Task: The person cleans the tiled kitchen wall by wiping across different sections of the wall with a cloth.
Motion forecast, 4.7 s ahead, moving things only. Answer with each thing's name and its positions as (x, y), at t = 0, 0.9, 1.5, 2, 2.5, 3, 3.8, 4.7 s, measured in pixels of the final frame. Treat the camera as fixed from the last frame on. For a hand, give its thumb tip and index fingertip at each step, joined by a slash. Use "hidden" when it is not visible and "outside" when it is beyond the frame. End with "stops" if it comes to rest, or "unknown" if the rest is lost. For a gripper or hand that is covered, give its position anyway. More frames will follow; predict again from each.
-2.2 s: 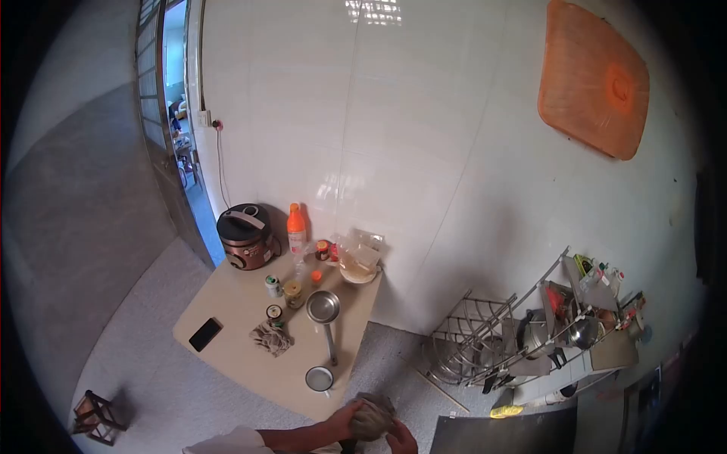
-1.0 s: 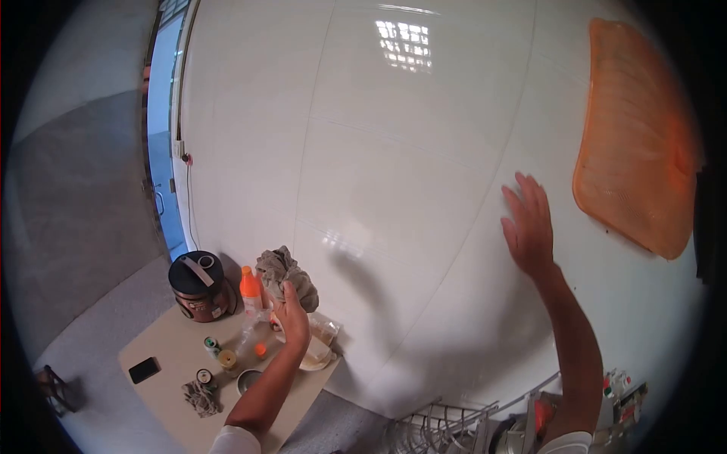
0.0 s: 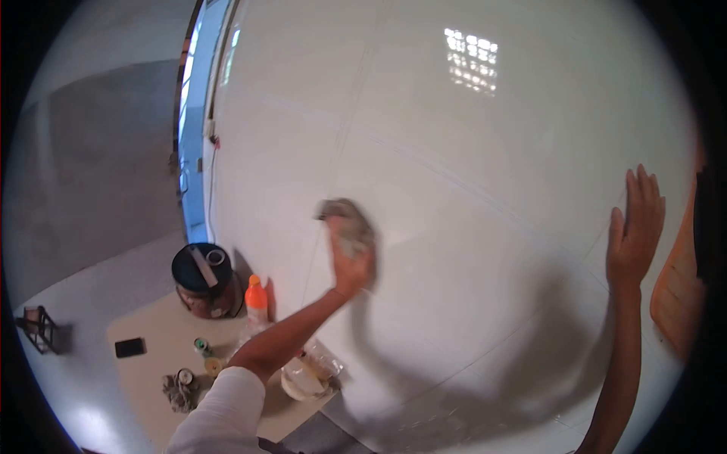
gray-brown cleaning cloth: (350, 227) (316, 253) (283, 248) (307, 264) (302, 258) (291, 263) stops
left hand: (366, 245)/(339, 217) (332, 270)/(313, 254) (298, 251)/(285, 243) (320, 273)/(300, 262) (313, 258)/(296, 254) (309, 258)/(301, 258) stops
right hand: (625, 208)/(631, 172) (627, 206)/(632, 172) (636, 220)/(642, 210) (640, 218)/(649, 203) (639, 216)/(649, 199) (641, 221)/(647, 220) (640, 222)/(648, 210) (623, 199)/(631, 194)

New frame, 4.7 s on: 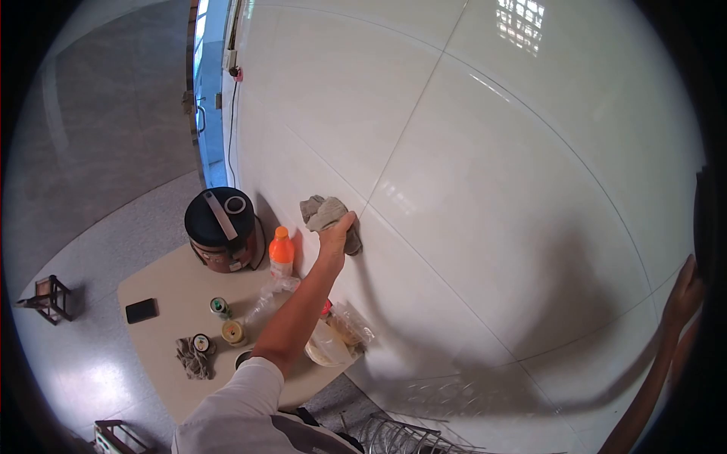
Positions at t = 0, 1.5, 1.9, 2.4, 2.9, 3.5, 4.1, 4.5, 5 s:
gray-brown cleaning cloth: (327, 216) (327, 215) (331, 207) (330, 204) (329, 203) (324, 201) (324, 201) (325, 200) (368, 225)
left hand: (350, 214)/(342, 210) (351, 218)/(342, 213) (360, 209)/(350, 206) (357, 206)/(348, 203) (356, 208)/(347, 203) (346, 196)/(337, 194) (347, 198)/(338, 196) (347, 198)/(338, 195) (388, 242)/(360, 211)

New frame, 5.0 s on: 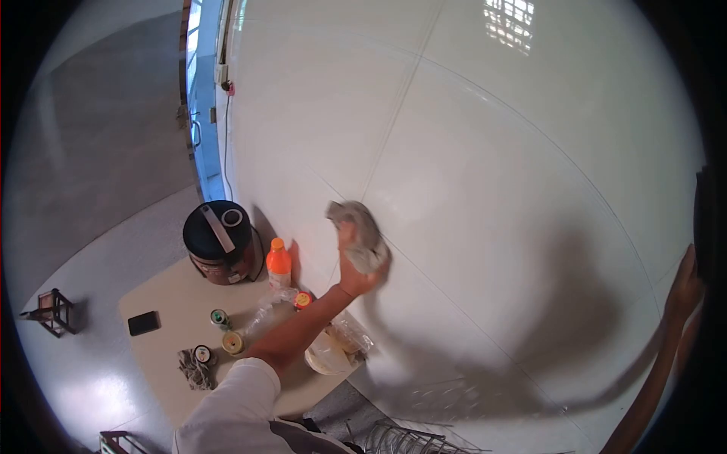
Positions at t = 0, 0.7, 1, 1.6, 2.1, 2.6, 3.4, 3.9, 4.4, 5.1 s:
gray-brown cleaning cloth: (360, 234) (360, 282) (306, 251) (330, 281) (327, 282) (354, 308) (403, 330) (397, 319) (372, 288) (462, 345)
left hand: (380, 250)/(351, 220) (371, 276)/(352, 267) (310, 238)/(308, 240) (340, 272)/(334, 266) (337, 275)/(333, 273) (362, 296)/(354, 296) (418, 344)/(413, 332) (415, 331)/(405, 317) (388, 300)/(383, 291) (451, 353)/(456, 344)

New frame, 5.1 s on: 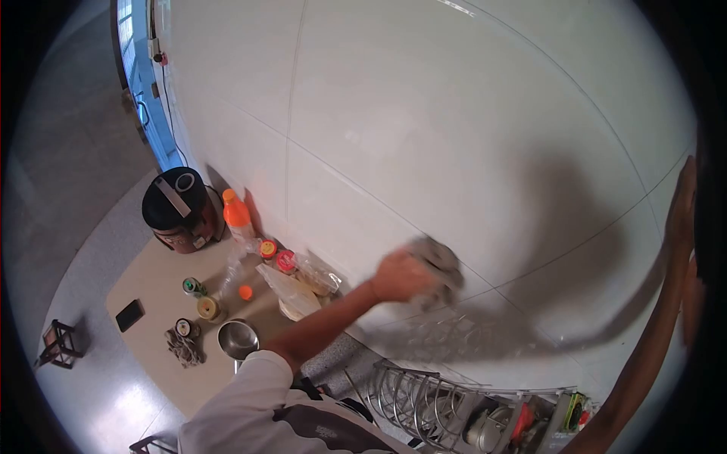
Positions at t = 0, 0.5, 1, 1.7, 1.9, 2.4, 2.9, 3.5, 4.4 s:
gray-brown cleaning cloth: (433, 271) (406, 240) (317, 204) (299, 188) (277, 207) (294, 200) stops
left hand: (423, 282)/(426, 271) (415, 262)/(414, 243) (338, 213)/(334, 202) (309, 193)/(299, 180) (287, 196)/(283, 196) (314, 190)/(310, 192) (315, 189)/(306, 186) stops

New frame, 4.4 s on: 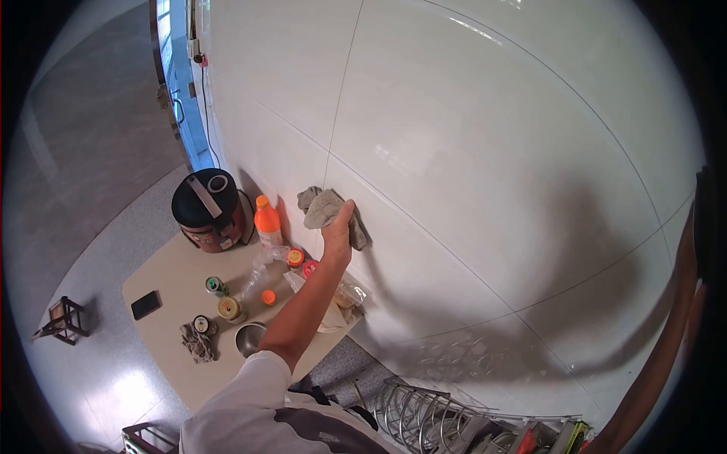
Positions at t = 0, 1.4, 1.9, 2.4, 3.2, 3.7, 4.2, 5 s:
gray-brown cleaning cloth: (327, 210) (401, 242) (389, 231) (462, 284) (426, 247) (425, 242) (426, 242) (420, 241)
left hand: (349, 203)/(340, 200) (416, 263)/(418, 249) (403, 243)/(423, 241) (460, 294)/(463, 275) (449, 259)/(438, 243) (455, 249)/(430, 222) (456, 250)/(423, 222) (454, 254)/(419, 219)

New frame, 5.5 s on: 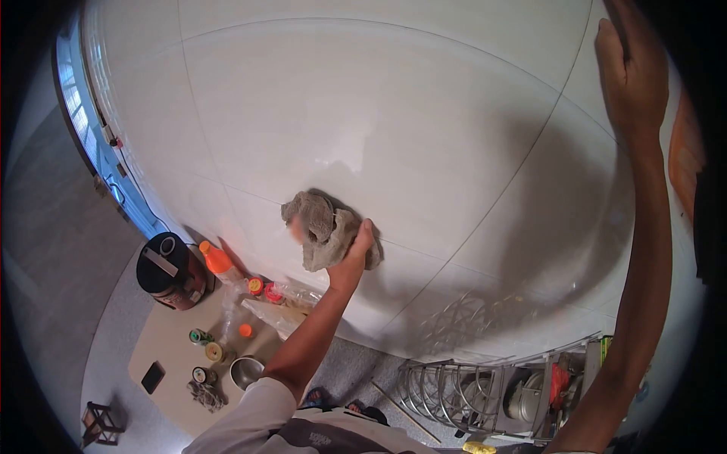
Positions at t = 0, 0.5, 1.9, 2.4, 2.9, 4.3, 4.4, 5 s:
gray-brown cleaning cloth: (326, 229) (326, 228) (363, 232) (367, 215) (307, 194) (258, 156) (231, 150) (254, 149)
left hand: (363, 223)/(337, 219) (364, 221)/(335, 218) (352, 236)/(351, 215) (382, 225)/(373, 202) (313, 203)/(285, 184) (262, 151)/(232, 146) (257, 130)/(241, 133) (306, 142)/(266, 134)

